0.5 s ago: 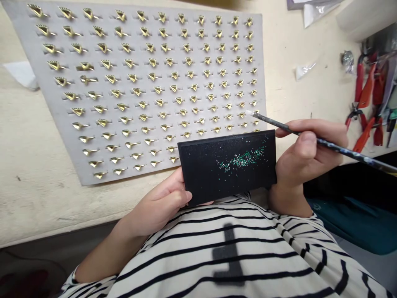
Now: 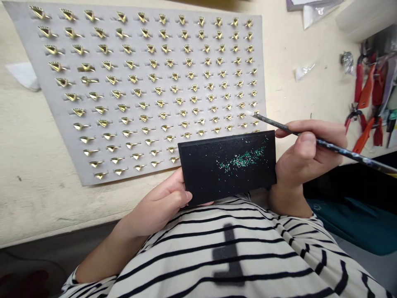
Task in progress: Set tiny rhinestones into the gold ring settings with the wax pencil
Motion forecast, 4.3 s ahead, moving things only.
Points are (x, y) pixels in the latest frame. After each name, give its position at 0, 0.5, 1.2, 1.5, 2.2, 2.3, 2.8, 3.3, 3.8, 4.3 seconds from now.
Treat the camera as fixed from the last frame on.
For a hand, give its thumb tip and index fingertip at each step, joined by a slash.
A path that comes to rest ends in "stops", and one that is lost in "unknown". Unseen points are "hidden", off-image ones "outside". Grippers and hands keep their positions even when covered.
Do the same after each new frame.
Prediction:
dark patterned wax pencil with white tip: (321, 142) (322, 169) (321, 168) (332, 141) (316, 134) (320, 135) (326, 172) (323, 171) (327, 138) (316, 134)
right hand: (302, 134)/(291, 127) (334, 170)/(312, 166) (337, 167)/(310, 161) (315, 130)/(303, 120) (295, 125)/(287, 118) (297, 125)/(291, 118) (333, 174)/(313, 168) (328, 173)/(308, 169) (306, 126)/(296, 119) (296, 125)/(287, 117)

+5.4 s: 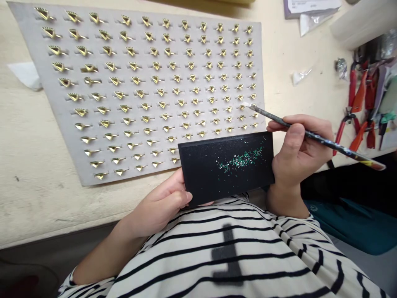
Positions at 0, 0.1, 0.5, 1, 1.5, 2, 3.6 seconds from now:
dark patterned wax pencil with white tip: (314, 136) (313, 136) (323, 134) (270, 100) (258, 94) (256, 92) (255, 90)
right hand: (295, 126)/(288, 119) (295, 126)/(287, 119) (310, 128)/(308, 110) (258, 115)/(248, 107) (246, 108)/(241, 106) (245, 107)/(243, 104) (250, 101)/(240, 100)

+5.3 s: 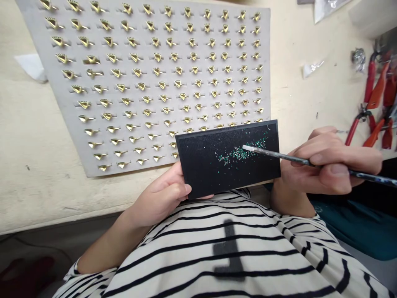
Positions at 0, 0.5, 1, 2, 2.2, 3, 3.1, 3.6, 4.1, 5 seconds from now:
dark patterned wax pencil with white tip: (320, 165) (321, 163) (328, 133) (327, 131) (326, 131) (324, 154) (324, 163) (320, 164) (320, 165) (325, 133)
right hand: (337, 162)/(311, 160) (330, 145)/(303, 136) (315, 121)/(300, 116) (312, 118)/(296, 115) (311, 118)/(296, 115) (339, 148)/(311, 149) (338, 159)/(312, 161) (330, 162)/(315, 166) (336, 161)/(314, 164) (314, 120)/(295, 116)

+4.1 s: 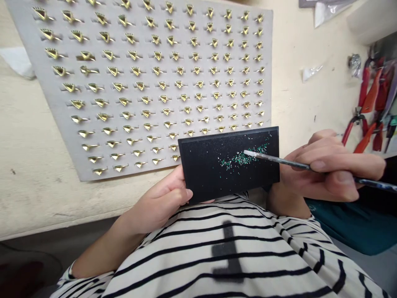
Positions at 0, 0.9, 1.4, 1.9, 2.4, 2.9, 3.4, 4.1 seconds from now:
dark patterned wax pencil with white tip: (321, 170) (327, 138) (328, 138) (325, 164) (323, 166) (323, 164) (324, 141) (312, 129)
right hand: (337, 166)/(314, 168) (316, 125)/(298, 121) (319, 125)/(302, 120) (355, 163)/(324, 164) (345, 163)/(321, 167) (347, 163)/(317, 164) (341, 135)/(314, 134) (304, 118)/(289, 115)

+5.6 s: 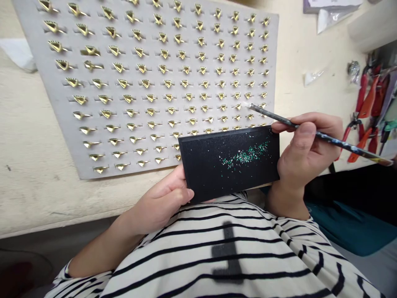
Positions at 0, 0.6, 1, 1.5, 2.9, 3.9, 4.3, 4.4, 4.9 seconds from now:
black tray of green rhinestones: (230, 163) (230, 164) (230, 163) (231, 163) (232, 163) (231, 163) (233, 167) (233, 167) (235, 171)
dark patterned wax pencil with white tip: (318, 135) (316, 138) (318, 136) (322, 137) (324, 136) (324, 135) (350, 138) (352, 138) (355, 143)
left hand: (196, 192)/(209, 167) (198, 192)/(211, 169) (197, 193)/(209, 166) (195, 191)/(210, 168) (195, 191)/(211, 170) (198, 191)/(212, 167) (201, 191)/(213, 166) (201, 190)/(212, 167) (203, 195)/(216, 173)
right hand: (310, 123)/(294, 118) (306, 128)/(292, 121) (307, 124)/(293, 120) (324, 127)/(303, 122) (338, 128)/(314, 125) (322, 123)/(302, 119) (355, 127)/(326, 125) (355, 126)/(325, 125) (354, 129)/(323, 131)

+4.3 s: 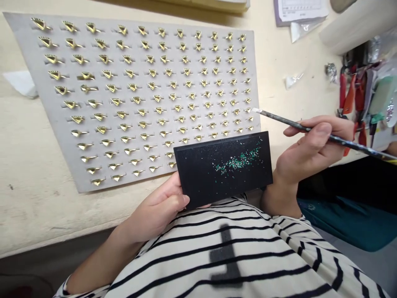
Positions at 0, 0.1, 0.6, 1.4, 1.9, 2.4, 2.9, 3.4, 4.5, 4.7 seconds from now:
dark patterned wax pencil with white tip: (325, 135) (327, 135) (331, 139) (330, 140) (329, 144) (329, 144) (328, 142) (324, 143) (302, 139) (307, 139)
left hand: (195, 195)/(204, 171) (194, 194)/(204, 171) (196, 200)/(208, 177) (195, 198)/(210, 179) (195, 200)/(210, 173) (193, 198)/(206, 170) (193, 198)/(206, 169) (198, 199)/(208, 173) (192, 196)/(200, 162) (193, 197)/(202, 164)
right hand: (328, 124)/(304, 125) (327, 124)/(303, 124) (328, 126)/(303, 130) (327, 127)/(303, 130) (315, 133)/(299, 132) (315, 132)/(299, 132) (314, 129)/(296, 128) (307, 131)/(294, 130) (293, 130)/(281, 126) (298, 130)/(285, 126)

